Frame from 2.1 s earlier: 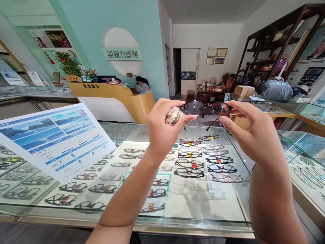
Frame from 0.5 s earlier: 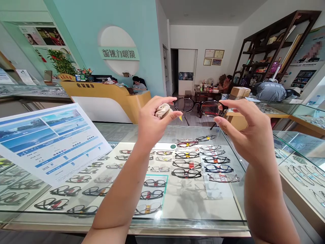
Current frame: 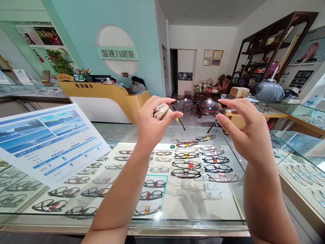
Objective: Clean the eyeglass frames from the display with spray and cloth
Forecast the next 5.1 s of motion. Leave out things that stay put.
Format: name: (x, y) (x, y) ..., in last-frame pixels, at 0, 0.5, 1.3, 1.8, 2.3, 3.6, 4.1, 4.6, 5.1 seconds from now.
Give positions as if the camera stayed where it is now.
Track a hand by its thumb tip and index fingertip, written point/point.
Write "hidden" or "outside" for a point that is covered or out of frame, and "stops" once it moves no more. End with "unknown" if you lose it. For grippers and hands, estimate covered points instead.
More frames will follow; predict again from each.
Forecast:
round dark eyeglasses with yellow tag: (198, 106) (201, 105) (197, 102) (197, 102) (196, 104) (193, 107) (197, 111) (201, 116) (201, 119)
beige cleaning cloth: (161, 112) (166, 116) (165, 115) (165, 115) (167, 113) (170, 117) (175, 120) stops
left hand: (186, 113)/(176, 103) (191, 116)/(177, 102) (181, 111)/(170, 91) (182, 112)/(170, 93) (181, 112)/(173, 93) (188, 116)/(170, 94) (197, 122)/(177, 99) (200, 124)/(186, 102) (200, 125)/(189, 103)
right hand: (221, 115)/(216, 102) (220, 116)/(218, 99) (228, 108)/(223, 97) (227, 108)/(225, 98) (223, 108)/(220, 104) (218, 110)/(213, 107) (210, 113)/(207, 108) (206, 118)/(202, 118) (204, 120)/(200, 119)

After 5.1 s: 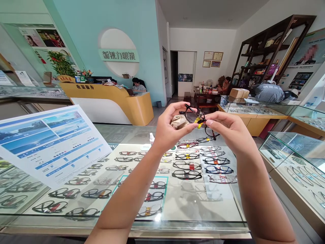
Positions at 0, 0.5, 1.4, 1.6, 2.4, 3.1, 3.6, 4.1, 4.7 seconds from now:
round dark eyeglasses with yellow tag: (202, 121) (204, 115) (207, 134) (211, 138) (213, 141) (209, 144) stops
black eyeglasses with yellow tag: (205, 140) (205, 140) (205, 140) (205, 140) (207, 139) (209, 138) (212, 131) (196, 134) (187, 150)
beige cleaning cloth: (179, 122) (182, 124) (194, 134) (200, 136) hidden hidden hidden (184, 136) (174, 152)
left hand: (201, 126)/(190, 105) (199, 119)/(195, 121) (206, 135)/(204, 137) (208, 139)/(206, 140) (211, 143)/(210, 141) (207, 139)/(206, 136) (209, 133)/(208, 131) (197, 136)/(192, 136) (188, 152)/(184, 151)
right hand: (205, 122)/(201, 121) (206, 116)/(205, 117) (239, 130)/(246, 141) (238, 132)/(243, 140) (235, 137)/(237, 143) (234, 136)/(235, 143) (233, 137)/(233, 143) (226, 131)/(226, 139) (194, 149)/(197, 158)

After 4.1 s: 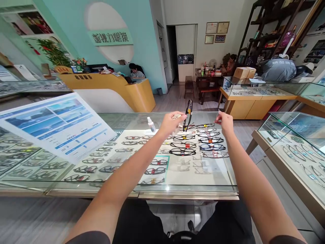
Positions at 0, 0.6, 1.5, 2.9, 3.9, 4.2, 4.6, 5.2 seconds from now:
black eyeglasses with yellow tag: (188, 116) (180, 131) (178, 129) (175, 128) (175, 127) (164, 120) (172, 125) (180, 125)
beige cleaning cloth: (176, 118) (168, 133) (167, 131) (166, 130) (165, 130) (156, 126) (162, 129) (168, 134)
left hand: (188, 117)/(185, 118) (180, 132)/(178, 132) (178, 129)/(177, 130) (175, 129)/(174, 129) (175, 127)/(175, 129) (165, 121)/(165, 122) (172, 125)/(172, 126) (178, 130)/(179, 132)
right hand: (219, 111)/(219, 120) (187, 130)/(189, 137) (183, 133)/(188, 140) (199, 120)/(199, 119) (186, 129)/(190, 131) (186, 128)/(189, 130) (183, 132)/(186, 127) (177, 138)/(179, 132)

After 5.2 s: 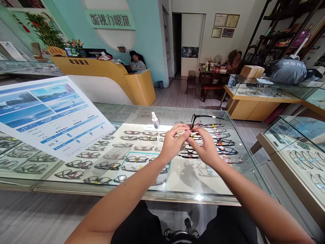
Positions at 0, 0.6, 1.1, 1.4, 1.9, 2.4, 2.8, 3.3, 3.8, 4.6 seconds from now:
black eyeglasses with yellow tag: (192, 125) (202, 119) (202, 122) (201, 123) (201, 124) (232, 237) outside outside outside outside
beige cleaning cloth: (179, 134) (171, 139) (167, 144) (163, 143) stops
small white spray bottle: (155, 121) (155, 121) (155, 121) (155, 121) (154, 119) (159, 170) outside outside (171, 238) (175, 234)
left hand: (191, 131)/(191, 132) (174, 133)/(172, 138) (176, 139)/(173, 141) (175, 132)/(171, 134) (159, 121)/(156, 118) (167, 172)/(164, 163) (118, 234)/outside (126, 236)/outside (168, 231)/outside (183, 229)/outside
right hand: (188, 139)/(189, 132) (197, 131)/(197, 127) (199, 129)/(198, 124) (198, 130)/(196, 125) (200, 129)/(197, 127) outside/(225, 243) outside outside outside outside

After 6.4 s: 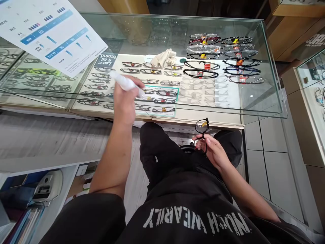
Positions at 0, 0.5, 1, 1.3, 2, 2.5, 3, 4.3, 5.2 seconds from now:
black eyeglasses with yellow tag: (203, 136) (202, 135) (204, 134) (208, 137) (195, 141) (191, 142) (191, 142) (195, 143) (195, 142)
beige cleaning cloth: (164, 58) (164, 58) (164, 58) (167, 54) (164, 135) (175, 130) (183, 134) (185, 137) (187, 137)
small white spray bottle: (127, 84) (110, 63) (114, 67) stops
left hand: (138, 90)/(136, 86) (129, 66)/(115, 64) (167, 62)/(162, 54) (170, 56)/(167, 54) (160, 125)/(161, 126) (174, 126)/(177, 122) (188, 133)/(188, 133) (191, 128)/(191, 136) (194, 135)/(192, 135)
right hand: (205, 138)/(197, 137) (206, 136)/(197, 136) (208, 136)/(199, 136) (212, 139)/(203, 138) (198, 143)/(190, 144) (194, 144)/(187, 146) (194, 144)/(188, 147) (195, 140)/(192, 149) (193, 140)/(190, 149)

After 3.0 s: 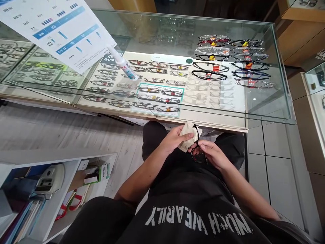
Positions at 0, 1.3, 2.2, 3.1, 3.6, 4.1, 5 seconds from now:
black eyeglasses with yellow tag: (197, 144) (202, 144) (201, 144) (203, 142) (201, 140) (200, 138) (206, 137)
beige cleaning cloth: (189, 136) (192, 138) (194, 138) (191, 137) (185, 150) (193, 151) (198, 149)
left hand: (195, 135)/(194, 134) (198, 130)/(198, 138) (201, 137)/(198, 136) (191, 126)/(194, 134) (187, 141)/(181, 151) (196, 144)/(194, 152) (205, 148)/(205, 144)
right hand: (200, 145)/(194, 149) (202, 142)/(198, 151) (200, 142)/(196, 150) (203, 141)/(198, 149) (204, 140)/(197, 143) (200, 140)/(195, 141) (206, 137)/(200, 139)

